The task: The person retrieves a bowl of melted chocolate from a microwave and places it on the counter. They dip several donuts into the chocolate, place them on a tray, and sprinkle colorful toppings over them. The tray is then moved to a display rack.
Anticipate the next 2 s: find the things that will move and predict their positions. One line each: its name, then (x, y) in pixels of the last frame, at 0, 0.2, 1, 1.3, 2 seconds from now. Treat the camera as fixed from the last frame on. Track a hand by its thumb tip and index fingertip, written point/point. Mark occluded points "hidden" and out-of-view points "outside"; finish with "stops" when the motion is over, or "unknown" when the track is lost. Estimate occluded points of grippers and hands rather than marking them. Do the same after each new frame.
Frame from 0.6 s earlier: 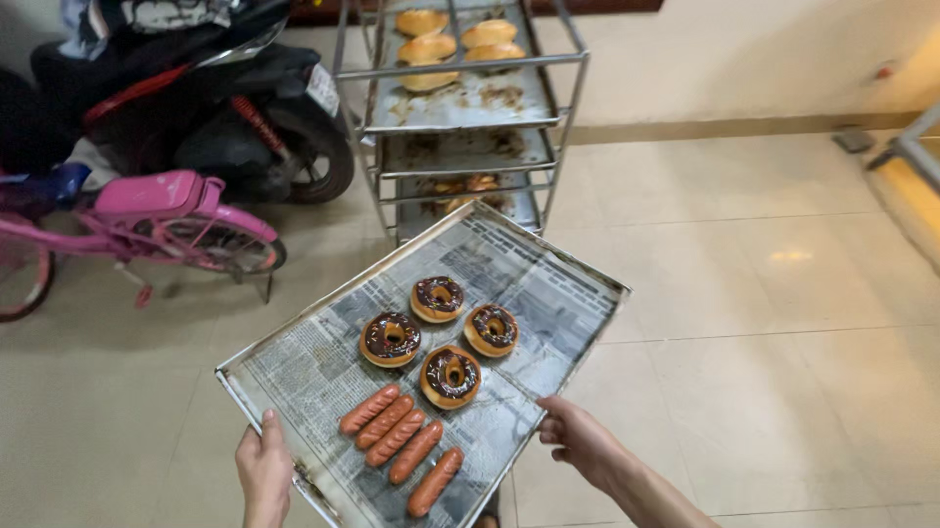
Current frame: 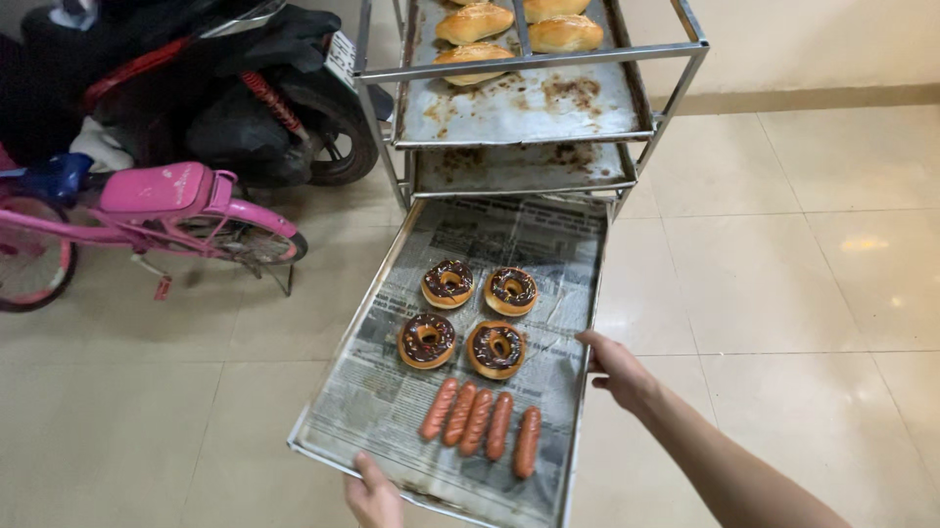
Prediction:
newspaper-lined metal tray of donuts and sausages: (467, 352) (496, 296) (483, 200) (467, 196) hidden
left hand: (360, 454)/(359, 440) (425, 398)/(442, 401) (454, 215)/(462, 216) (441, 204)/(451, 206) (114, 173)/(121, 179)
right hand: (579, 337)/(576, 352) (600, 259)/(591, 268) (602, 199)/(594, 206) (592, 202)/(582, 209) (314, 88)/(313, 99)

